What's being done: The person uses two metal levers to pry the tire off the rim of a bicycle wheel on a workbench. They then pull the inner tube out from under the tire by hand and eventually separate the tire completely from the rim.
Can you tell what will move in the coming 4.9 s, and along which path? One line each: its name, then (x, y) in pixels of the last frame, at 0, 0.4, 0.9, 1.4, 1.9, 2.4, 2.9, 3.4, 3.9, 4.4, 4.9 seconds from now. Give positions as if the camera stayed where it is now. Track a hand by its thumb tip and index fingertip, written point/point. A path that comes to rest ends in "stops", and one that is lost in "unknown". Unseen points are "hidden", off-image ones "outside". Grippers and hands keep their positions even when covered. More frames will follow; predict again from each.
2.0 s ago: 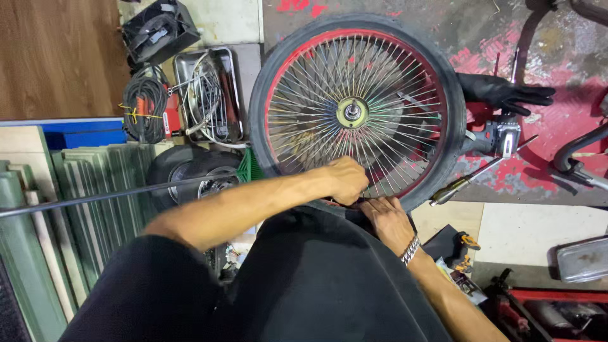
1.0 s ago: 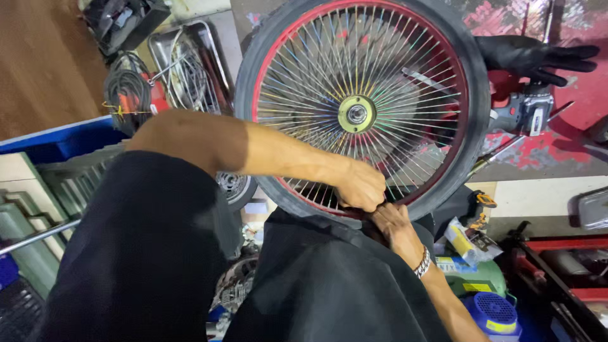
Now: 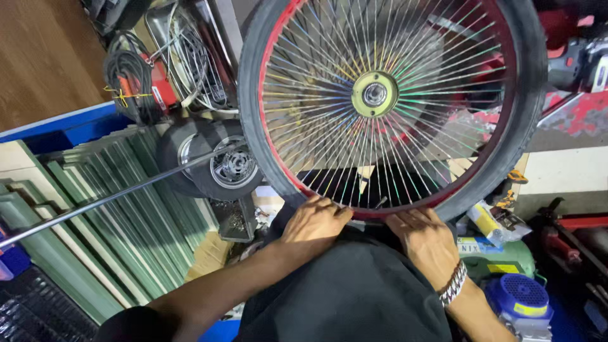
red-rimmed spoked bicycle wheel with tire: (376, 94) (373, 94) (368, 106) (370, 112) (369, 108) (367, 102) (353, 93) (354, 95) (362, 77) (370, 69) (368, 75)
left hand: (339, 222)/(344, 213) (338, 228)/(343, 217) (346, 226)/(346, 215) (341, 221)/(345, 208) (341, 220)/(346, 207) (350, 213)/(357, 207) (360, 213)/(366, 205) (364, 202)/(364, 192) (359, 209)/(364, 189) (360, 209)/(365, 182) (391, 188)/(405, 182)
right hand: (399, 233)/(390, 213) (448, 200)/(450, 199) (416, 196)/(421, 178) (415, 193)/(425, 171) (375, 213)/(369, 215) (371, 215)/(366, 213) (361, 238)/(353, 212) (389, 224)/(384, 198) (395, 209)/(384, 187) (405, 192)/(396, 175) (430, 204)/(417, 178)

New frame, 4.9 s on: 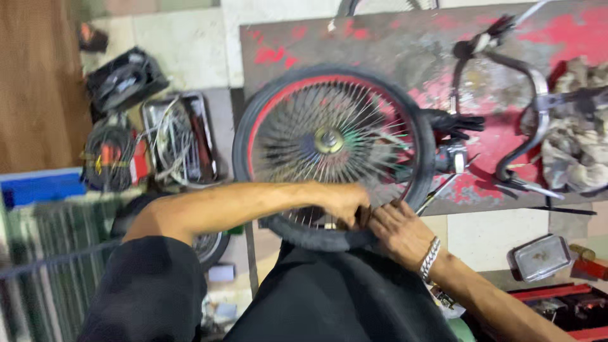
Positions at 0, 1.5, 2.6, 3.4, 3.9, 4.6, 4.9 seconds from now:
black rubber inner tube: hidden hidden (373, 190) (339, 156) (400, 171) (366, 168) (341, 173)
left hand: (352, 232)/(362, 228) (332, 195)/(332, 193) (364, 203)/(359, 199) (330, 161)/(334, 160) (401, 226)/(383, 212) (357, 123)/(354, 128) (325, 152)/(319, 162)
right hand: (381, 239)/(370, 219) (382, 252)/(371, 225) (385, 258)/(380, 228) (375, 229)/(377, 223) (399, 123)/(398, 129) (402, 114)/(418, 112) (399, 111)/(412, 110)

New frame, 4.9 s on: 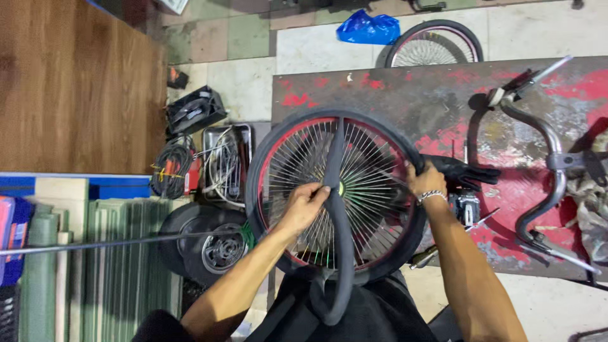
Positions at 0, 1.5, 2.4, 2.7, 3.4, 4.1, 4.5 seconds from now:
red-rimmed spoked bicycle wheel with tire: (334, 193) (339, 203) (343, 202) (364, 193) (350, 180) (351, 191) (367, 192)
black rubber inner tube: (338, 211) (338, 136) (324, 244) (370, 272) (353, 208) (360, 240) (362, 248)
left hand: (325, 190)/(320, 199) (325, 134)/(326, 127) (308, 136)/(321, 123) (312, 133)/(318, 120) (286, 194)/(278, 179) (275, 167)/(273, 165) (286, 182)/(280, 179)
right hand: (407, 163)/(423, 165) (335, 141)/(345, 132) (342, 232)/(343, 223) (411, 273)/(418, 270) (283, 213)/(287, 194) (289, 205)/(292, 200) (297, 219)/(302, 211)

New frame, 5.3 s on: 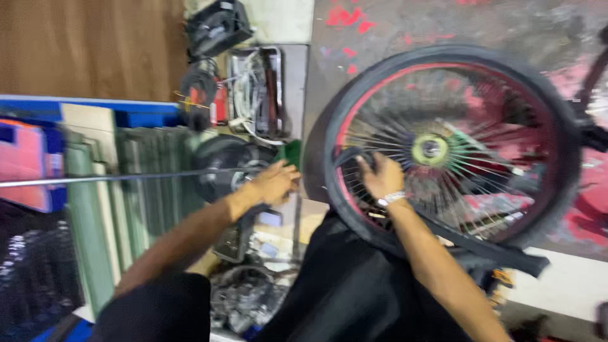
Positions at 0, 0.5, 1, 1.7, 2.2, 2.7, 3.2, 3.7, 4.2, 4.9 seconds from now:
red-rimmed spoked bicycle wheel with tire: (440, 152) (431, 163) (432, 176) (434, 169) (435, 166) (432, 166) (426, 173) (429, 156) (435, 147) (431, 148)
black rubber inner tube: (437, 231) (365, 227) (362, 214) (400, 226) (403, 201) (402, 186) (400, 195) (416, 177) (440, 180) (443, 229)
left hand: (285, 202)/(296, 192) (333, 168)/(313, 140) (336, 145)/(326, 116) (333, 142)/(326, 117) (348, 137)/(335, 100) (340, 128)/(332, 110) (332, 127)/(330, 117) (329, 147)/(313, 123) (328, 178)/(327, 157) (321, 173)/(320, 168)
right hand: (358, 159)/(370, 163) (358, 132)/(363, 135) (356, 163)/(353, 159) (366, 126)/(367, 121) (373, 123)/(369, 117) (382, 112)/(377, 112) (371, 139)/(365, 147) (405, 106)/(408, 121) (423, 93)/(429, 92) (370, 253)/(367, 236)

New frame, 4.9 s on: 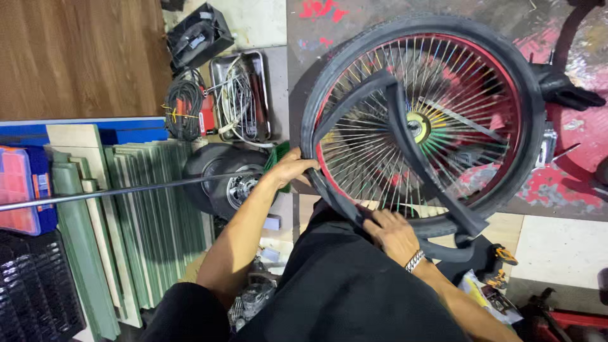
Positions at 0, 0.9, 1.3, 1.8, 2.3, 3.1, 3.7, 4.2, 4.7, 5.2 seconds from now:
red-rimmed spoked bicycle wheel with tire: (418, 126) (409, 153) (419, 140) (415, 127) (405, 133) (402, 132) (403, 137) (399, 136) (396, 139) (424, 132)
black rubber inner tube: (410, 152) (410, 152) (455, 201) (519, 199) (481, 177) (482, 158) (457, 168) (423, 137) (426, 136) (590, 88)
left hand: (313, 165)/(312, 161) (328, 224)/(339, 212) (352, 216)/(350, 208) (360, 244)/(373, 214) (355, 247)/(374, 210) (362, 230)/(369, 219) (371, 222)/(372, 217) (370, 238)/(368, 231) (359, 251)/(368, 235) (403, 253)/(414, 203)
right hand: (369, 237)/(364, 220) (360, 239)/(349, 225) (361, 249)/(371, 244) (395, 237)/(404, 229) (382, 241)/(391, 234) (376, 233)/(401, 235) (383, 244)/(384, 226) (381, 249)/(389, 237) (376, 251)/(389, 232) (450, 247)/(451, 207)

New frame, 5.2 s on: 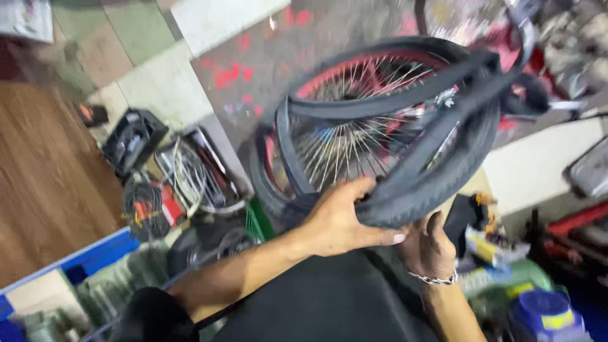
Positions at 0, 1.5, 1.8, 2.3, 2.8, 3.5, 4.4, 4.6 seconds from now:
red-rimmed spoked bicycle wheel with tire: (371, 131) (401, 129) (399, 129) (437, 135) (485, 140) (436, 143) (387, 155) (399, 155)
left hand: (397, 241)/(388, 194) (364, 142)/(334, 113) (369, 149)/(344, 103) (429, 146)/(396, 111) (517, 156)/(471, 126) (433, 197)/(412, 153) (377, 211)/(372, 183) (377, 211)/(372, 184)
right hand: (437, 217)/(424, 181) (360, 171)/(376, 93) (364, 176)/(384, 95) (410, 182)/(426, 157) (466, 184)/(468, 165) (432, 197)/(442, 178) (388, 210)/(391, 193) (391, 215)/(394, 196)

